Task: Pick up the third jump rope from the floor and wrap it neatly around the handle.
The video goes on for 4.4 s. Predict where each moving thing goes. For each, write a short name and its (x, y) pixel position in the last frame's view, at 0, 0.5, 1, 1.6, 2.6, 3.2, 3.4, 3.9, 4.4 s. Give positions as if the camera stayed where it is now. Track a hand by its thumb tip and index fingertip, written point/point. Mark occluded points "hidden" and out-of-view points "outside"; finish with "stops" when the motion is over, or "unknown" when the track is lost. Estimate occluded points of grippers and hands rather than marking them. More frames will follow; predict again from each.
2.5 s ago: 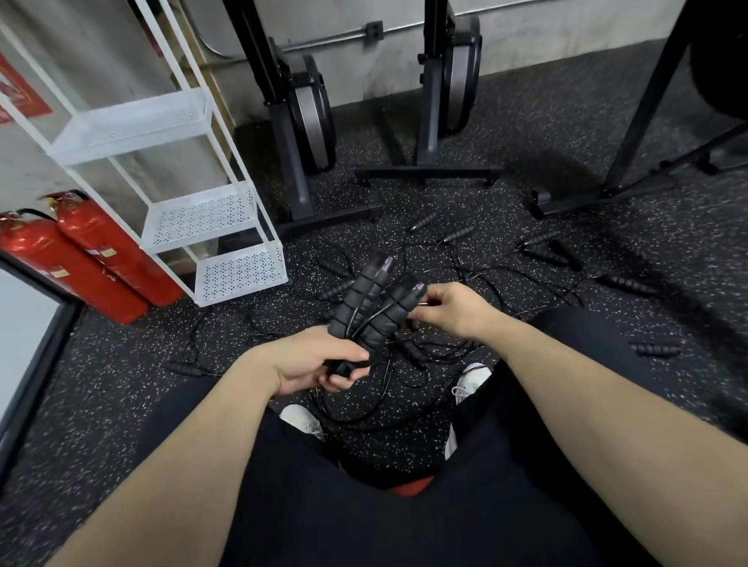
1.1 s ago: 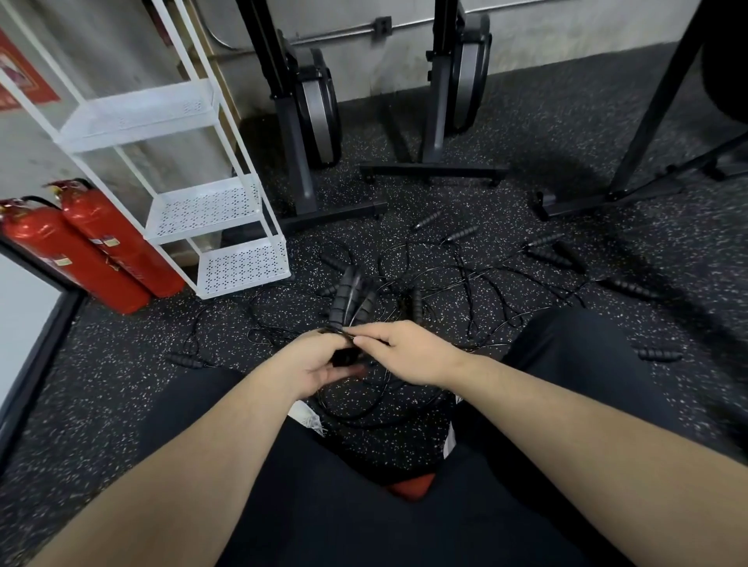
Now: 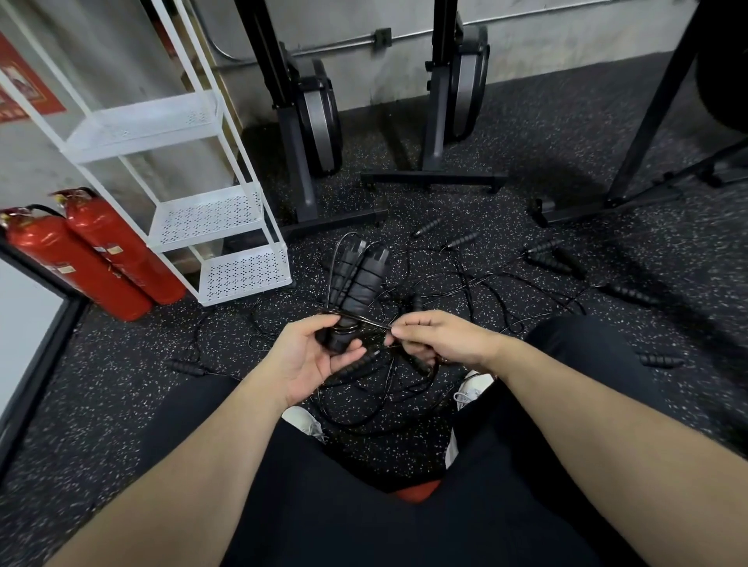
black jump rope with foam handles: (354, 295) (347, 290) (402, 368) (397, 386) (363, 333) (359, 310) (358, 298) (348, 293) (388, 353)
left hand: (343, 320)/(355, 322) (330, 317)/(355, 312) (369, 383)/(384, 366) (373, 403)/(390, 355) (360, 355)/(357, 337) (348, 334)/(354, 321) (342, 325)/(353, 315) (324, 316)/(339, 319) (356, 360)/(371, 350)
right hand: (392, 331)/(388, 348) (393, 325)/(401, 347) (420, 345)/(415, 355) (384, 355)/(397, 362) (367, 339)/(382, 364) (377, 331)/(398, 354) (384, 325)/(395, 351) (389, 329)/(393, 350) (427, 340)/(420, 339)

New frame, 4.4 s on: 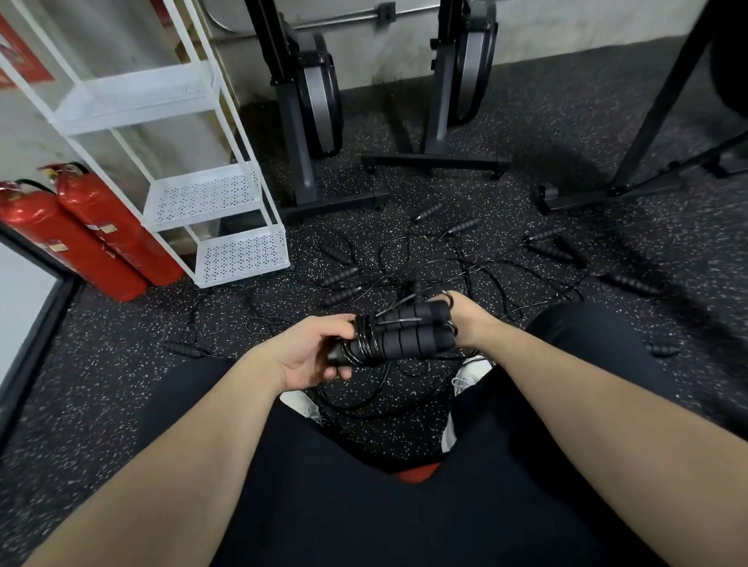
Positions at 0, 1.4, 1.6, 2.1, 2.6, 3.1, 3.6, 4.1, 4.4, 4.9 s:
black jump rope with foam handles: (390, 337) (377, 318) (371, 306) (381, 306) (373, 310) (352, 297) (338, 290) (323, 291) (354, 324) (381, 373)
left hand: (358, 343)/(373, 333) (363, 336)/(374, 301) (369, 329)/(360, 296) (375, 331)/(376, 294) (366, 285)/(374, 299) (345, 276)/(354, 292) (322, 267)/(357, 285) (325, 271)/(355, 291) (356, 293)/(385, 326) (406, 368)/(378, 362)
right hand: (429, 325)/(422, 323) (389, 309)/(400, 328) (381, 304)/(395, 331) (386, 302)/(383, 310) (372, 313)/(370, 308) (377, 306)/(388, 332) (385, 304)/(389, 329) (398, 300)/(409, 323) (386, 317)/(402, 332) (388, 334)/(399, 337)

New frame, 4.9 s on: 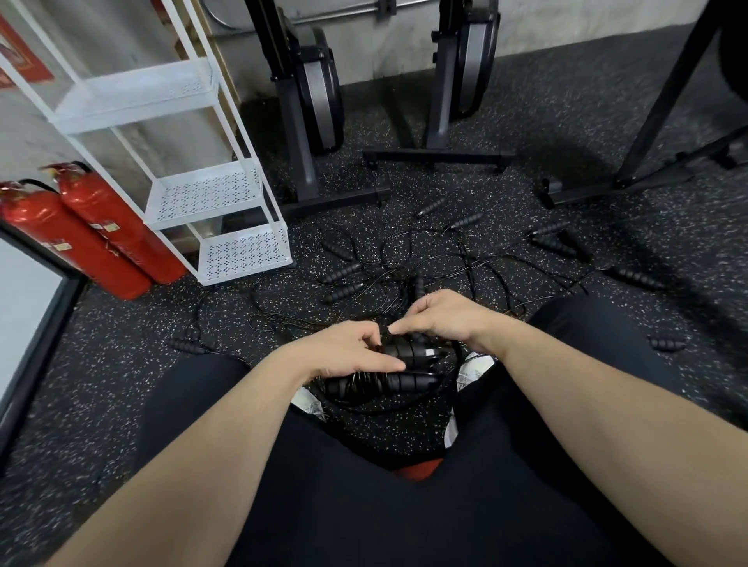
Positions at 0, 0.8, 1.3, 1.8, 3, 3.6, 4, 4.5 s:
black jump rope with foam handles: (381, 369) (365, 342) (366, 324) (365, 318) (345, 316) (380, 376) (375, 371) (368, 344)
left hand: (406, 364)/(378, 358) (375, 317)/(354, 320) (381, 311)/(364, 296) (360, 284)/(373, 294) (350, 282)/(383, 309) (412, 356)/(411, 347) (411, 362)/(390, 354) (385, 313)/(363, 319)
right hand: (387, 330)/(399, 333) (374, 314)/(381, 321) (377, 305)/(396, 332) (382, 304)/(405, 331) (390, 299)/(428, 313) (397, 332)/(420, 317) (386, 335)/(405, 329) (384, 308)/(395, 338)

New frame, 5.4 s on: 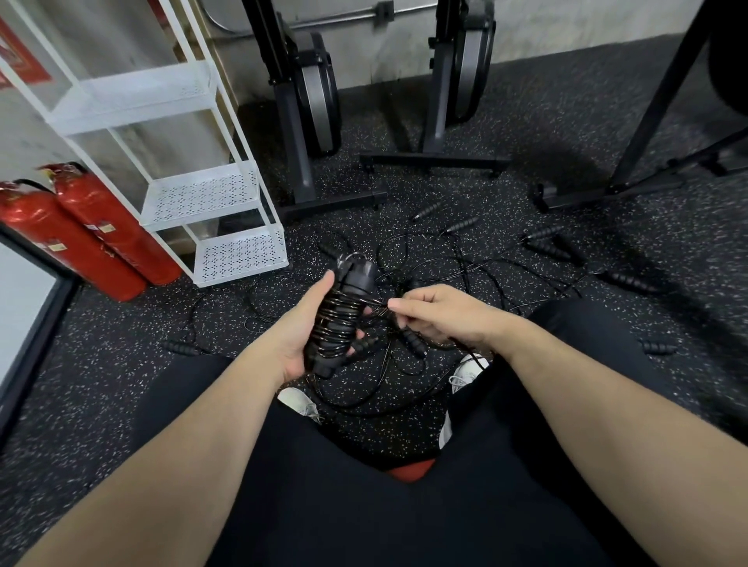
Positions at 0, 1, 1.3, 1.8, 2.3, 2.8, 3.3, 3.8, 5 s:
black jump rope with foam handles: (340, 318) (360, 347) (371, 376) (363, 362) (351, 342) (356, 335) (360, 330) (359, 300) (358, 330)
left hand: (334, 273)/(368, 300) (374, 313)/(388, 334) (408, 356)/(399, 330) (394, 335)/(383, 332) (360, 311)/(349, 309) (378, 320)/(369, 308) (374, 297)/(373, 307) (380, 307)/(370, 287) (365, 300)/(364, 298)
right hand: (387, 303)/(401, 327) (401, 307)/(408, 317) (386, 315)/(399, 313) (374, 310)/(382, 306) (372, 318)/(374, 331) (377, 315)/(392, 334) (381, 312)/(405, 328) (408, 282)/(418, 301) (387, 308)/(384, 293)

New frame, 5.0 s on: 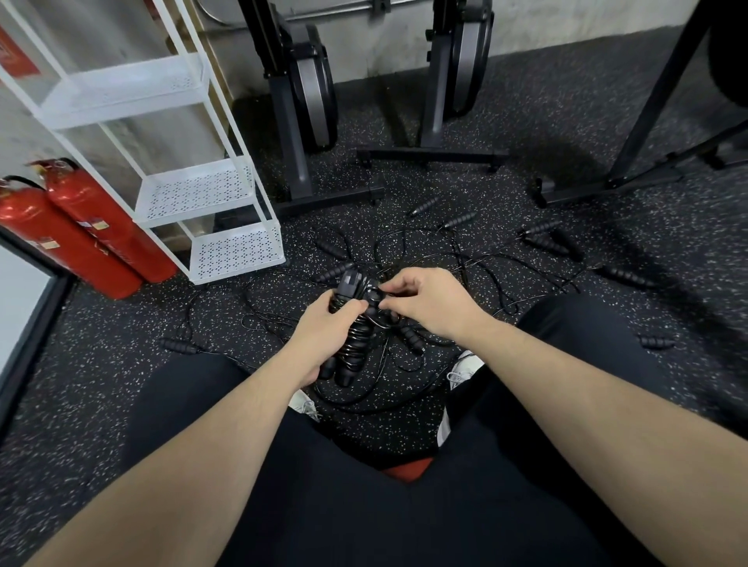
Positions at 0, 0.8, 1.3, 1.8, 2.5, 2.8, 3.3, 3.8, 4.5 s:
left hand: (361, 297)/(360, 296) (361, 286)/(363, 297) (360, 287)/(366, 302) (360, 285)/(365, 299) (351, 282)/(360, 299) (347, 280)/(358, 302) (376, 291)/(365, 304) (401, 317)/(369, 308) (386, 301)/(374, 309)
right hand: (383, 305)/(380, 290) (380, 302)/(378, 290) (378, 298)/(372, 285) (375, 298)/(373, 284) (379, 300)/(366, 260) (376, 294)/(374, 277) (381, 291)/(370, 287) (368, 289)/(371, 290) (376, 275)/(369, 272)

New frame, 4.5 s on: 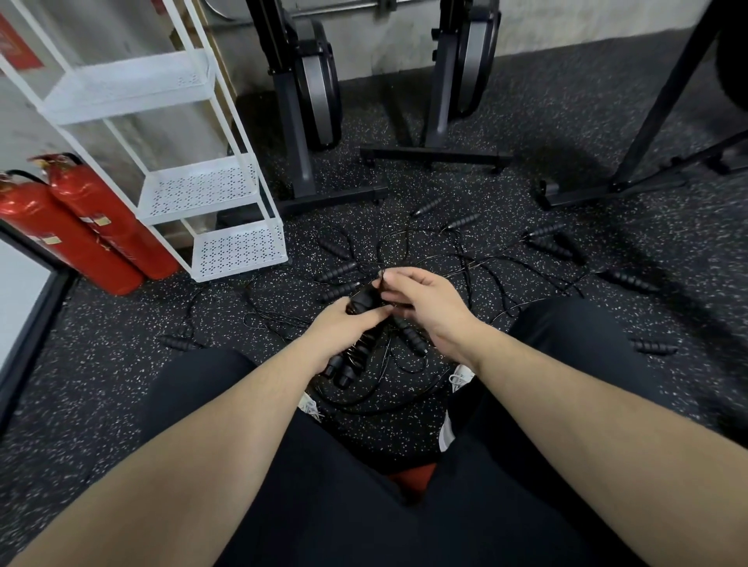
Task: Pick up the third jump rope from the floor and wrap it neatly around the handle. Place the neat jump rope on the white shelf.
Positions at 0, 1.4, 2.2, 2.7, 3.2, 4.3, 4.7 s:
black jump rope with foam handles: (360, 332) (312, 149) outside outside outside outside outside
left hand: (394, 304)/(381, 312) (296, 151)/(285, 116) outside outside outside outside (272, 68)/(271, 71)
right hand: (385, 278)/(378, 275) (303, 135)/(322, 148) outside outside outside outside (271, 84)/(276, 72)

